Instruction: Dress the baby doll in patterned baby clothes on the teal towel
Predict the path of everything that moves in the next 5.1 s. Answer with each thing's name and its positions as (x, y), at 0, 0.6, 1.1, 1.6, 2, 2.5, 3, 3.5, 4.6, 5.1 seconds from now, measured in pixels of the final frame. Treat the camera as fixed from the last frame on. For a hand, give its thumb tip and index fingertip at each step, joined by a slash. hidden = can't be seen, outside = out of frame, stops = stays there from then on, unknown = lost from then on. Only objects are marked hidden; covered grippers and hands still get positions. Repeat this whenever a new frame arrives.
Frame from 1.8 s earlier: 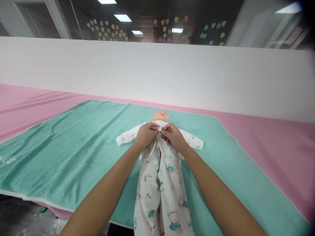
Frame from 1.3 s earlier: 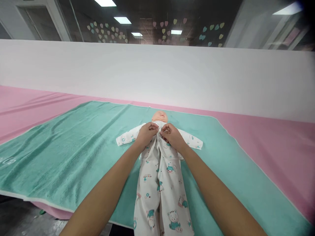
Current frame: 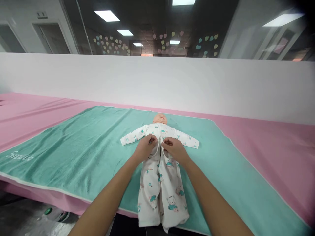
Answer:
left hand: (156, 141)/(158, 143) (160, 140)/(160, 142) (160, 143)/(160, 145) (158, 143)/(160, 143) (157, 143)/(159, 144) (158, 141)/(159, 139) (142, 139)/(142, 135) (125, 133)/(125, 132) (133, 152)/(134, 142) (142, 148)/(148, 147)
right hand: (162, 144)/(164, 147) (162, 143)/(161, 145) (161, 147)/(162, 144) (162, 146)/(163, 143) (161, 146)/(163, 144) (161, 143)/(162, 142) (172, 140)/(172, 139) (197, 136)/(199, 140) (179, 160)/(176, 149) (182, 155)/(184, 158)

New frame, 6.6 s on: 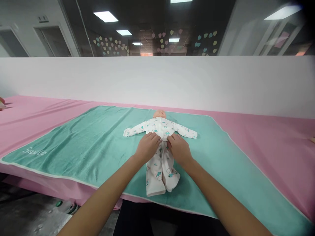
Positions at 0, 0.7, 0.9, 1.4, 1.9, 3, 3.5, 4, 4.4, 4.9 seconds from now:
patterned baby pants: (161, 167) (162, 157) (163, 159) (164, 164) (161, 165) (161, 161) (161, 162) (160, 171) (161, 169) (161, 173)
left hand: (159, 140)/(159, 143) (166, 180)/(172, 167) (165, 182)/(170, 168) (166, 191)/(176, 183) (147, 185)/(156, 174) (153, 176)/(160, 166) (153, 184)/(163, 170) (150, 201)/(162, 193) (151, 204)/(156, 203) (126, 129)/(122, 134)
right hand: (169, 142)/(169, 143) (178, 180)/(177, 180) (185, 191)/(184, 195) (186, 196)/(184, 199) (173, 188)/(164, 182) (167, 179)/(173, 165) (173, 185)/(169, 163) (182, 193)/(176, 180) (177, 203)/(176, 207) (194, 130)/(196, 136)

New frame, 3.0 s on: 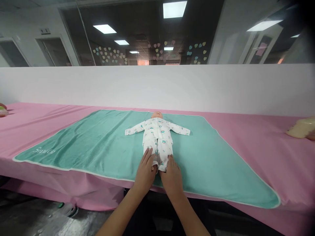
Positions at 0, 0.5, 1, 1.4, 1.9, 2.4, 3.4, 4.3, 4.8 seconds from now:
patterned baby pants: (158, 153) (158, 153) (157, 158) (158, 160) (159, 169) (159, 169) (159, 169) (158, 158) (159, 160)
left hand: (152, 165)/(157, 156) (152, 170)/(160, 158) (149, 182)/(159, 174) (150, 183)/(154, 182) (127, 129)/(124, 134) (129, 126)/(128, 127) (143, 126)/(143, 121) (154, 177)/(161, 161) (155, 178)/(161, 173)
right hand: (163, 167)/(168, 155) (168, 171)/(165, 153) (174, 173)/(170, 164) (171, 182)/(170, 185) (186, 128)/(188, 133) (190, 123)/(190, 127) (171, 126)/(170, 122) (168, 177)/(159, 163) (173, 177)/(163, 171)

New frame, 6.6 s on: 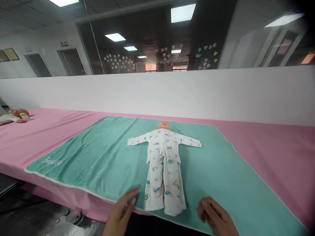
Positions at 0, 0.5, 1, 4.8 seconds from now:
patterned baby pants: (164, 184) (164, 183) (164, 181) (163, 175)
left hand: (135, 199)/(140, 189) (153, 143)/(154, 144) (157, 137)/(152, 136) unknown

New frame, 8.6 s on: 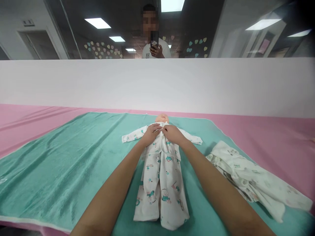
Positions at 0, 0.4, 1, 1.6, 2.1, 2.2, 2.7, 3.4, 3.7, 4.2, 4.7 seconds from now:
patterned baby shirt: (161, 139) (162, 138) (162, 138) (161, 136) (162, 136) (162, 136) (162, 136) (162, 136) (161, 136) (168, 137) (161, 136)
left hand: (160, 130)/(163, 128) (162, 132)/(164, 130) (160, 130)/(163, 130) (157, 137)/(160, 134) (161, 139)/(163, 137) (161, 139)/(163, 137) (160, 138)/(164, 138) (161, 138)/(165, 138) (147, 134)/(149, 134) (151, 132)/(149, 133) (135, 131)/(136, 128)
right hand: (163, 129)/(164, 134) (164, 129)/(163, 133) (164, 129)/(164, 132) (164, 139)/(168, 141) (163, 139)/(165, 144) (164, 139)/(165, 144) (164, 139)/(164, 143) (166, 137)/(166, 141) (176, 137)/(178, 143) (195, 145)/(193, 143) (175, 133)/(172, 129)

